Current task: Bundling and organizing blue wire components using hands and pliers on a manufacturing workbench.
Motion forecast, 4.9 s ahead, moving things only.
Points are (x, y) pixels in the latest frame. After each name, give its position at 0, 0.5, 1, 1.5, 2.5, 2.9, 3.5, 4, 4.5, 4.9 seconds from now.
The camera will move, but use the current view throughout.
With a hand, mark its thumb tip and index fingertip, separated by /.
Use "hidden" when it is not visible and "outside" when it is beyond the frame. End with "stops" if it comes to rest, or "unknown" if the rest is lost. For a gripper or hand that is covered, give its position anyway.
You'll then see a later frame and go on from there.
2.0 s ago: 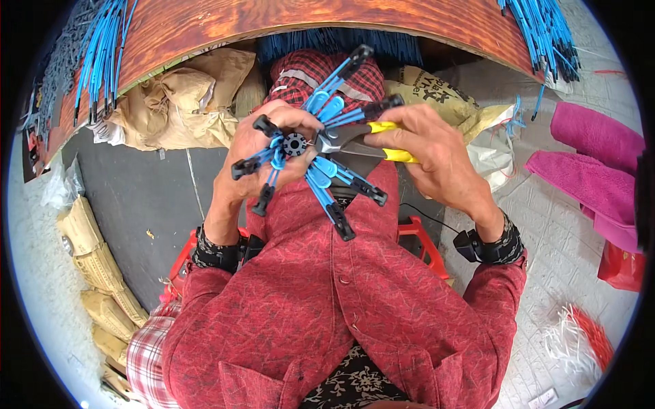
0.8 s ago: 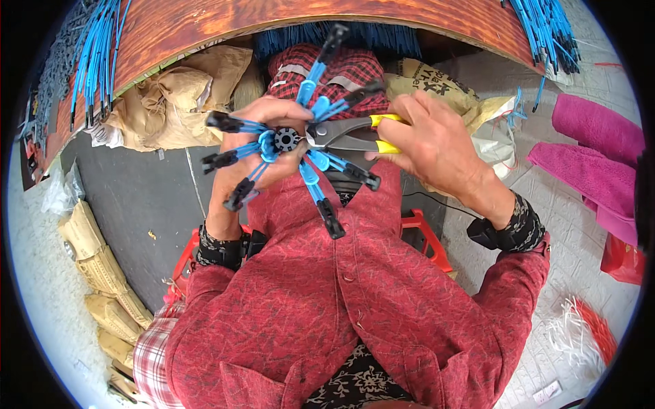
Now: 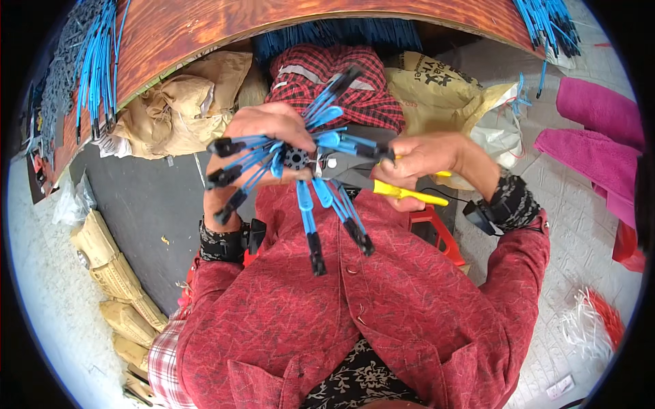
yellow-handled pliers: (374, 172) (366, 135) (362, 158) (359, 155) (352, 153) (347, 139) (342, 137) (346, 156) (341, 163) (353, 152)
blue umbrella rib assembly with hub: (297, 156) (282, 130) (283, 154) (275, 142) (264, 143) (261, 137) (256, 135) (260, 148) (257, 143) (267, 141)
left hand: (308, 180)/(305, 147) (300, 147)/(296, 122) (302, 170)/(304, 140) (288, 167)/(294, 132) (283, 159)/(289, 129) (283, 150)/(289, 120) (281, 159)/(284, 120) (280, 175)/(287, 134) (277, 174)/(283, 128) (289, 171)/(291, 127)
right hand: (382, 167)/(404, 193) (394, 156)/(400, 114) (390, 153)/(385, 174) (397, 176)/(382, 165) (393, 200)/(384, 168) (391, 170)/(384, 123) (388, 166)/(389, 116) (385, 147)/(377, 182) (377, 158)/(372, 190) (391, 150)/(405, 180)

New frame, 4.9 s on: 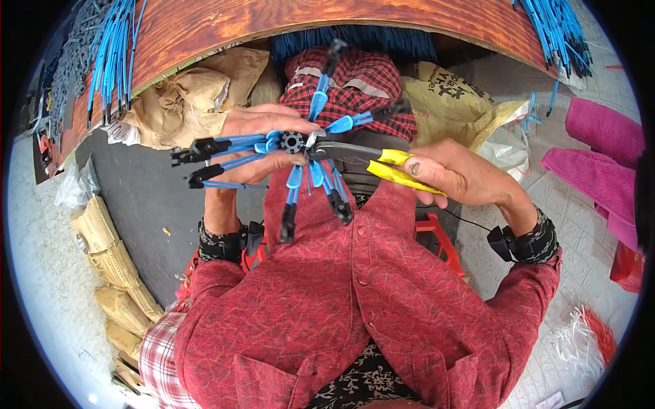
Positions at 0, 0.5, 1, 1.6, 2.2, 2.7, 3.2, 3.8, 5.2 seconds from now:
yellow-handled pliers: (375, 161) (377, 159) (367, 143) (524, 114) (450, 76) (439, 16) outside stops
blue umbrella rib assembly with hub: (293, 142) (295, 147) (283, 129) (85, 141) (147, 48) (125, 38) stops
left hand: (307, 173)/(312, 130) (308, 171)/(315, 137) (306, 152)/(315, 123) (75, 157)/(71, 133) (146, 61)/(153, 45) (99, 80)/(118, 59) (109, 36)/(125, 21) outside outside
right hand: (411, 162)/(419, 191) (404, 181)/(412, 163) (390, 169)/(397, 142) (535, 134)/(461, 129) (470, 101)/(431, 101) (439, 47)/(449, 42) (516, 17)/(521, 28) (537, 20)/(535, 34) (543, 7)/(535, 8)

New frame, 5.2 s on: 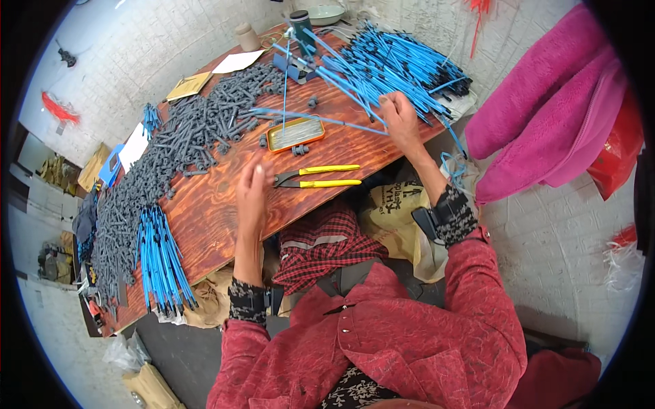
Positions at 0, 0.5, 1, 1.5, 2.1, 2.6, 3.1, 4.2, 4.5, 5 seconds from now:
bundle of blue umbrella ribs: (333, 107) (290, 150) (283, 183) (267, 182) (283, 197) (271, 213) (269, 195) (269, 182) (267, 208) (262, 203)
blue folding umbrella rib: (338, 80) (300, 113) (336, 103) (332, 122) (332, 122) (337, 113) (313, 113) (282, 172) hidden hidden
left hand: (262, 168)/(263, 158) (235, 129)/(245, 120) (237, 143)/(255, 132) (232, 154)/(248, 146) (235, 165)/(245, 156) (227, 175)/(238, 167) (227, 155)/(235, 149) (213, 150)/(224, 137) (203, 164)/(213, 167) (210, 168)/(220, 160)
right hand: (384, 100)/(383, 106) (351, 146)/(356, 146) (373, 121)/(381, 119) (292, 218)/(300, 221) (299, 208)/(298, 222) (378, 129)/(384, 128) (369, 155)/(372, 152) (345, 204)/(328, 185) (320, 225)/(318, 182) (350, 124)/(355, 121)

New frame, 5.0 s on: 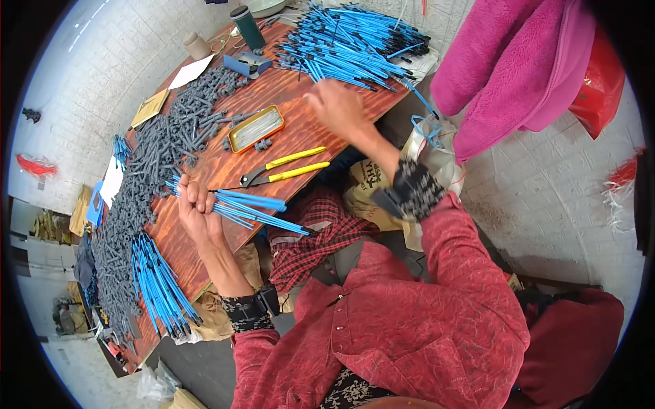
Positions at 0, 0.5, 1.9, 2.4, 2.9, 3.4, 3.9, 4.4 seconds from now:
bundle of blue umbrella ribs: (235, 207) (241, 214) (234, 223) (233, 215) (236, 214) (237, 219) (253, 228) (235, 215)
blue folding umbrella rib: hidden hidden (239, 177) (234, 177) (234, 182) (242, 193) hidden hidden
left hand: (178, 186)/(186, 175) (186, 193)/(191, 183) (188, 186)/(200, 182) (191, 185)/(197, 175) (187, 196)/(193, 194) (200, 191)/(202, 183) (201, 195)/(205, 185) (174, 197)/(180, 188)
right hand: (306, 107)/(312, 104) (368, 79)/(375, 82) (292, 187)/(289, 177) (295, 189)/(291, 181) (287, 202)/(289, 198) (290, 213)/(280, 190) (258, 247)/(257, 230) (410, 74)/(410, 68)

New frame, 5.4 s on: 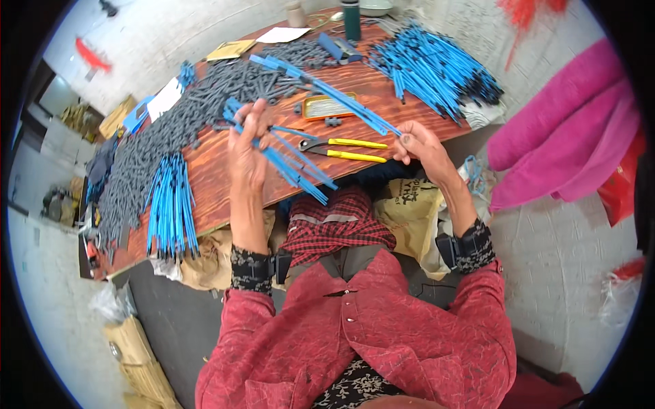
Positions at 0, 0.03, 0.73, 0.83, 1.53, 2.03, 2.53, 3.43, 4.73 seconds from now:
bundle of blue umbrella ribs: (281, 156) (279, 157) (282, 161) (284, 161) (288, 165) (295, 163) (289, 168) (282, 166) (280, 170)
small bunch of blue umbrella ribs: (333, 94) (324, 99) (303, 134) (303, 134) (308, 129) (302, 146) (325, 138) (310, 160) (300, 131)
left hand: (246, 119)/(247, 113) (247, 115)/(247, 109) (254, 116)/(260, 116) (254, 117)/(260, 116) (257, 119)/(262, 116) (243, 123)/(249, 117) (249, 128)/(257, 120) (244, 125)/(250, 116) (239, 128)/(247, 118)
right hand: (404, 132)/(397, 133) (400, 137)/(394, 138) (369, 163)/(368, 170) (368, 162)/(367, 169) (372, 154)/(370, 160) (351, 177)/(348, 172) (378, 163)/(384, 152) (369, 177)/(362, 197) (366, 181)/(365, 184)

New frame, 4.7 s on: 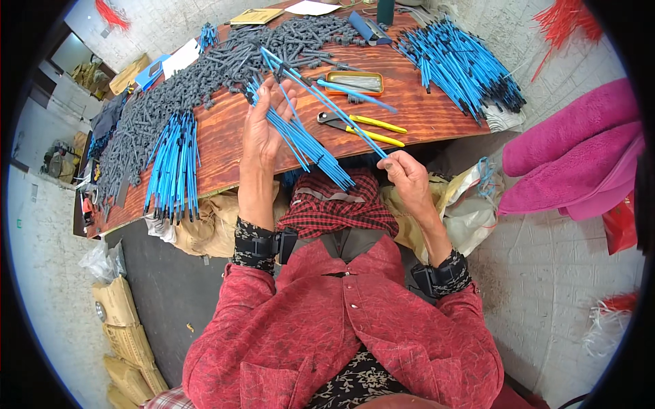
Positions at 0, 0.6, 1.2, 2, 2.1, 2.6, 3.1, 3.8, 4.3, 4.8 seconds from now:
bundle of blue umbrella ribs: (299, 138) (304, 134) (300, 134) (290, 151) (292, 150) (285, 169) (305, 169) (276, 137) (273, 146) (284, 139)
small bunch of blue umbrella ribs: (325, 102) (325, 111) (320, 116) (324, 152) (324, 152) hidden hidden hidden hidden hidden
blue folding umbrella rib: hidden hidden hidden hidden hidden hidden hidden (455, 79) (442, 50) (341, 86)
left hand: (263, 88)/(272, 81) (268, 88)/(277, 80) (261, 92)/(268, 82) (271, 91)/(278, 93) (267, 92)/(277, 91) (257, 167)/(283, 128) (271, 151)/(273, 143) (233, 107)/(242, 87) (232, 117)/(242, 102) (248, 98)/(254, 83)
right hand: (386, 163)/(383, 166) (382, 166)/(376, 171) (379, 170)/(373, 174) (363, 199)/(366, 205) (361, 199)/(368, 200) (334, 221)/(344, 217) (350, 189)/(346, 135) (475, 114)/(481, 116) (465, 93)/(463, 107) (415, 143)/(414, 158)

